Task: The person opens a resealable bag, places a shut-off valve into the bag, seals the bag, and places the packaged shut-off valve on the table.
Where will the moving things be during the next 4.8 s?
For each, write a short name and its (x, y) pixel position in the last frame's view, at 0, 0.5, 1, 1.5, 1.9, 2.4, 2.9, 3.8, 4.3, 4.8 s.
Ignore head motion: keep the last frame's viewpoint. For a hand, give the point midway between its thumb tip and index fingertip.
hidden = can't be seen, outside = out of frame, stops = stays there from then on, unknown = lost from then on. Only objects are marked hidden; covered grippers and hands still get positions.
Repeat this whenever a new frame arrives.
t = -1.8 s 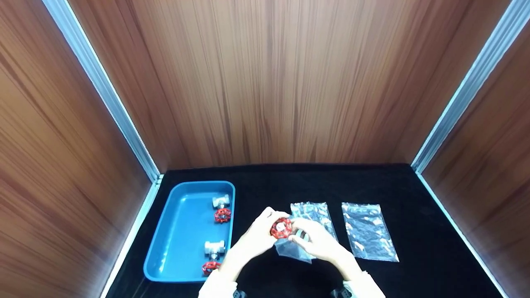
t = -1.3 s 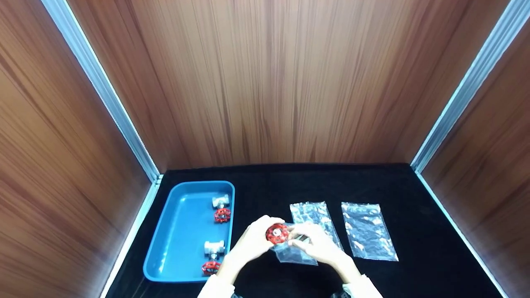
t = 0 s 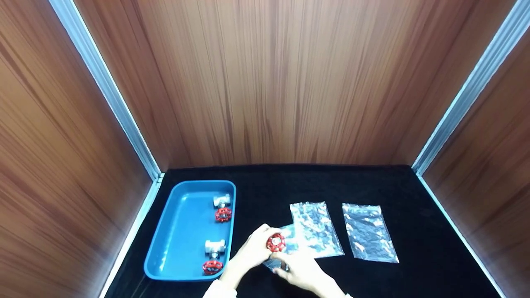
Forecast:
metal shut-off valve with red handwheel: (276, 243) (275, 243) (277, 240) (272, 244) (271, 246) (272, 246) (273, 257) (277, 257) stops
clear resealable plastic bag: (283, 246) (284, 242) (278, 242) (276, 242) stops
left hand: (284, 239) (277, 234) (273, 229) (267, 230) (264, 231) (270, 231) (271, 231) (269, 244) stops
right hand: (277, 262) (281, 260) (285, 257) (284, 258) (287, 253) (291, 248) (291, 248) (295, 245) (293, 243) (292, 255)

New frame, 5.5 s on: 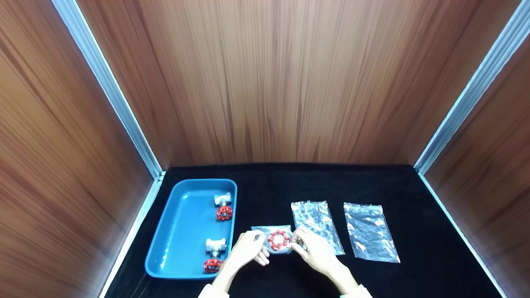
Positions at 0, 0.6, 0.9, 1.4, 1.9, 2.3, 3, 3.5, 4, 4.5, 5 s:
metal shut-off valve with red handwheel: (279, 241) (275, 234) (274, 228) (280, 241) stops
left hand: (272, 238) (267, 225) (266, 218) (268, 215) (267, 217) (266, 216) (266, 218) (268, 218) stops
right hand: (295, 242) (295, 234) (297, 225) (301, 217) (302, 217) (301, 218) (303, 217) (287, 214) (275, 219) stops

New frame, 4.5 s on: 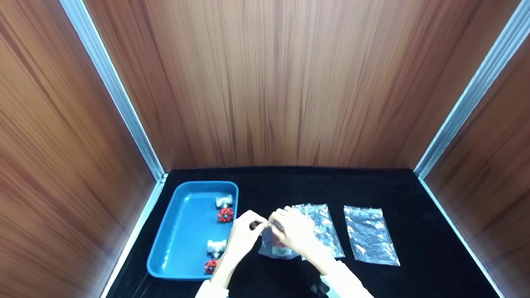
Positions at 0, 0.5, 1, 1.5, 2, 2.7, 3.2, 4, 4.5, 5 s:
right hand: (274, 222) (277, 221) (278, 221) (286, 221) (286, 222) (293, 221) (300, 223) (306, 222) stops

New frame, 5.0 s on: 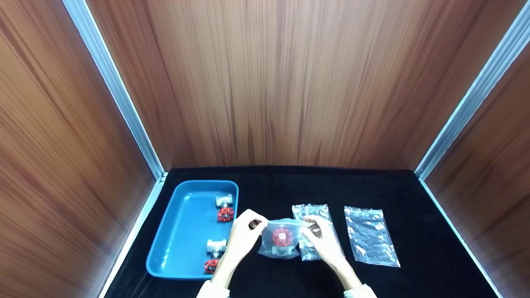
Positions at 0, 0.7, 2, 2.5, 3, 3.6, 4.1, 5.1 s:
metal shut-off valve with red handwheel: (282, 240) (282, 240) (281, 241) (276, 238) (270, 233) stops
clear resealable plastic bag: (280, 238) (280, 239) (282, 236) (276, 229) (271, 223) (267, 225) stops
left hand: (271, 220) (269, 219) (279, 235) (274, 229) (267, 222) (263, 222) (262, 224) (259, 223)
right hand: (306, 222) (291, 239) (291, 236) (287, 231) (282, 225) (279, 225) (280, 225) (286, 225)

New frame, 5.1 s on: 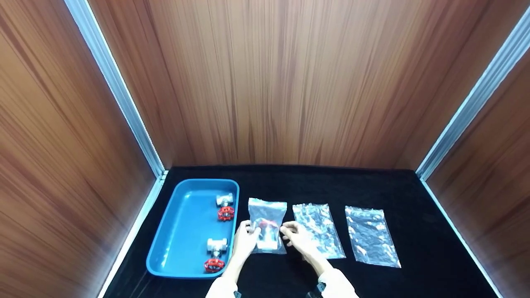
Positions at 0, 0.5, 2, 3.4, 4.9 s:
left hand: (259, 222) (263, 218) (295, 229) (301, 237) (296, 217)
right hand: (287, 224) (297, 223) (337, 224) (337, 230) (331, 225)

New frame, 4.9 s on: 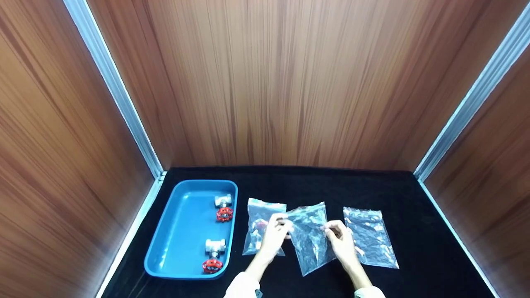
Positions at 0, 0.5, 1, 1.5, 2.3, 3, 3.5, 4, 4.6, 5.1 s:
clear resealable plastic bag: (311, 237) (312, 241) (308, 234) (306, 227) (303, 227) (300, 227) (295, 228) stops
left hand: (294, 218) (296, 216) (293, 217) (297, 220) (303, 225) (293, 222) (281, 220) (285, 222) stops
right hand: (329, 226) (326, 225) (325, 219) (308, 216) (305, 216) (304, 220) (314, 215) (309, 216) (307, 217) (305, 220)

